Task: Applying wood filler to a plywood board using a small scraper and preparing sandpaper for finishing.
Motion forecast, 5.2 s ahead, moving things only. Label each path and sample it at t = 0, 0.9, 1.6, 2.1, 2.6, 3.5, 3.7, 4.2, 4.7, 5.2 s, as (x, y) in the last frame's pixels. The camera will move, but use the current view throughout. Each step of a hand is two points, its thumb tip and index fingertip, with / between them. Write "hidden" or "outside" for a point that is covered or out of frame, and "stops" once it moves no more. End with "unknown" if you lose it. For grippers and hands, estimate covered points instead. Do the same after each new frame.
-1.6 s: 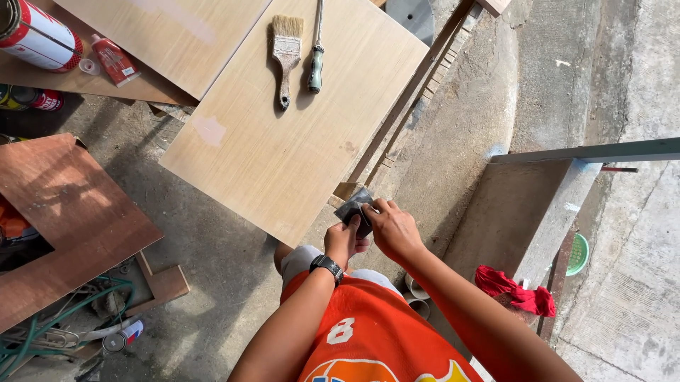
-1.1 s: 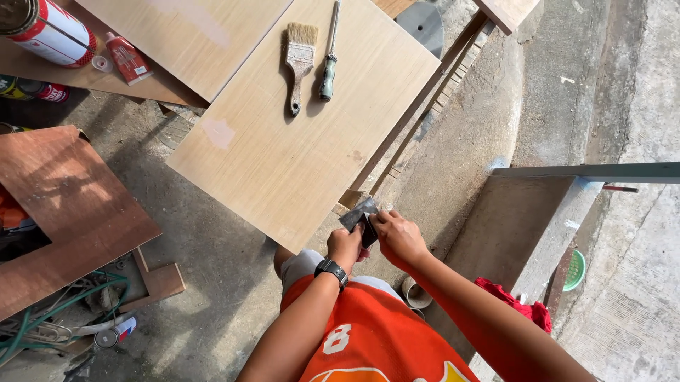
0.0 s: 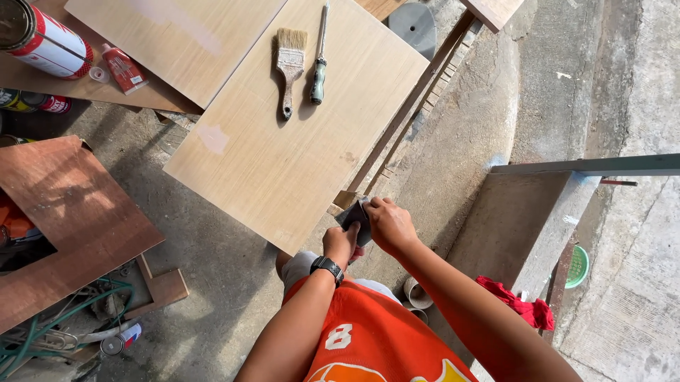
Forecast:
gray metal scraper blade: (353, 219) (392, 225) (446, 243) (443, 223) (403, 226) (350, 226) (346, 220) stops
dark metal scraper blade: (364, 215) (424, 221) (452, 263) (445, 272) (442, 243) (375, 238) (358, 231) (357, 222) stops
left hand: (359, 225)/(359, 240) (380, 235)/(393, 228) (431, 248)/(444, 238) (426, 228)/(443, 220) (390, 239)/(400, 233) (347, 223)/(349, 226) (353, 222)/(352, 228) (349, 224)/(349, 234) (354, 223)/(349, 234) (349, 221)/(344, 232)
right hand: (374, 215)/(368, 214) (422, 227)/(422, 215) (453, 251)/(459, 255) (447, 261)/(453, 268) (440, 236)/(444, 228) (375, 243)/(373, 230) (367, 243)/(362, 229) (366, 231)/(362, 221) (371, 228)/(365, 220) (373, 235)/(367, 229)

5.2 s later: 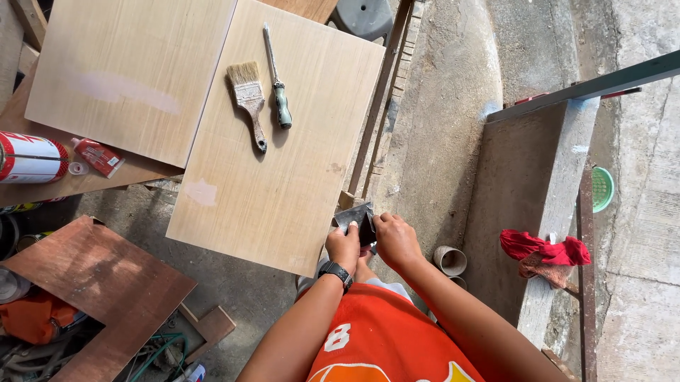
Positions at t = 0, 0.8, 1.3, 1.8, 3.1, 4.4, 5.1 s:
dark metal scraper blade: (371, 223) (369, 217) (369, 211) (369, 228) (358, 215) (366, 229) (370, 209)
right hand: (384, 231)/(377, 226) (382, 225)/(374, 221) (380, 217)/(372, 212) (383, 235)/(375, 228) (366, 224)/(364, 222) (379, 235)/(373, 226) (380, 213)/(373, 205)

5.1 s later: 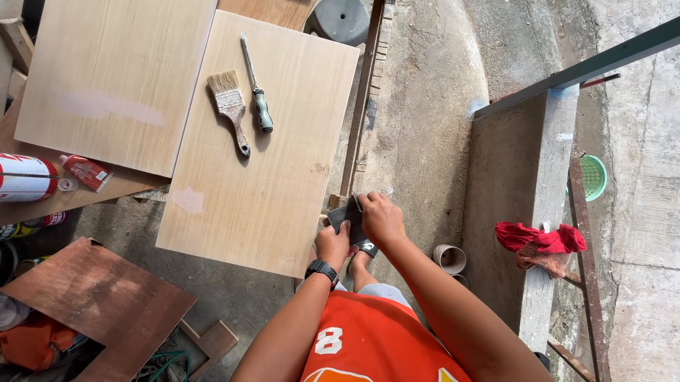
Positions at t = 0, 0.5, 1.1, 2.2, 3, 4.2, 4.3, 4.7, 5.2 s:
gray metal scraper blade: (343, 219) (381, 227) (380, 209) (402, 218) (403, 206) (408, 201) (400, 198) (401, 207) (398, 206)
dark metal scraper blade: (358, 207) (419, 204) (427, 228) (429, 225) (462, 224) (442, 225) (441, 236) (452, 204) (452, 214)
left hand: (348, 222)/(350, 239) (377, 222)/(379, 229) (373, 215)/(376, 215) (395, 224)/(407, 214) (392, 211)/(403, 203) (393, 207)/(406, 197) (386, 204)/(400, 195) (392, 212)/(402, 204) (389, 212)/(397, 206)
right hand: (369, 209)/(361, 202) (410, 194)/(425, 199) (424, 223)/(430, 217) (445, 231)/(437, 229) (460, 219)/(461, 218) (442, 219)/(444, 218) (441, 234)/(439, 231) (452, 204)/(451, 196) (453, 212)/(451, 206)

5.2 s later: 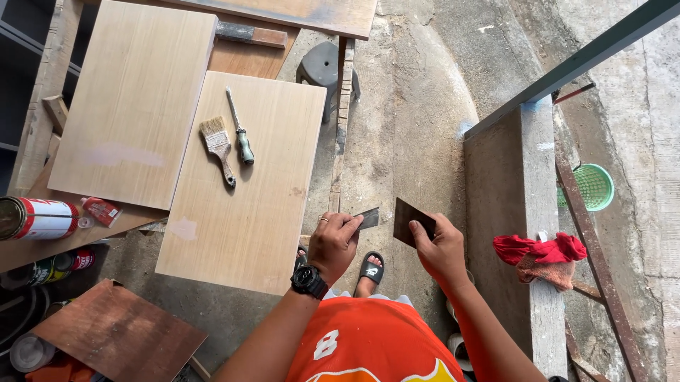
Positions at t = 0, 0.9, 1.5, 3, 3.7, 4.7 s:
gray metal scraper blade: (363, 220) (340, 228) (335, 249) (327, 240) stops
dark metal scraper blade: (413, 224) (398, 226) (391, 238) (339, 244) (343, 231) (341, 241)
left hand: (355, 226)/(361, 220) (334, 239)/(339, 228) (327, 247)/(321, 232) (332, 241)/(331, 249) stops
right hand: (414, 221)/(412, 216) (400, 222)/(396, 213) (391, 229)/(391, 222) (354, 251)/(338, 235) (354, 240)/(341, 227) (355, 248)/(340, 235)

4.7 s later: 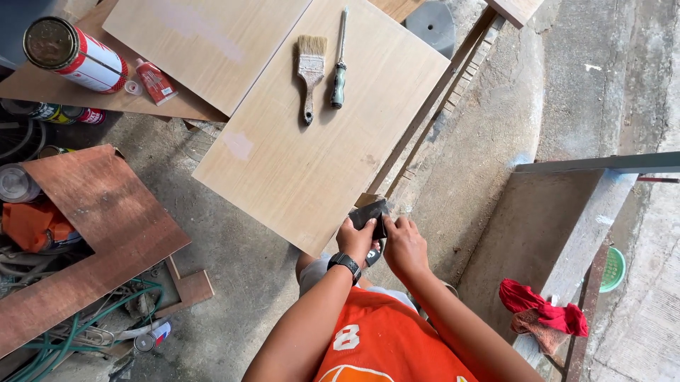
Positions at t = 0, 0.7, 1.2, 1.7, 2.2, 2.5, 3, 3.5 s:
gray metal scraper blade: (367, 218) (366, 216) (366, 217) (364, 280) (269, 332) (221, 338) (169, 380) (143, 274)
dark metal scraper blade: (384, 225) (384, 213) (383, 217) (418, 245) (323, 295) (252, 305) (210, 244) (174, 213)
left hand: (372, 219)/(368, 224) (374, 220)/(368, 225) (374, 220)/(369, 226) (353, 265)/(357, 265) (289, 284)/(296, 263) (228, 288)/(231, 290) (174, 327)/(177, 345) (152, 228)/(167, 241)
right hand: (395, 238)/(385, 219) (393, 224)/(385, 208) (391, 220)/(386, 209) (410, 239)/(420, 235) (312, 287)/(318, 282) (241, 295)/(249, 293) (211, 229)/(219, 231) (211, 201)/(205, 222)

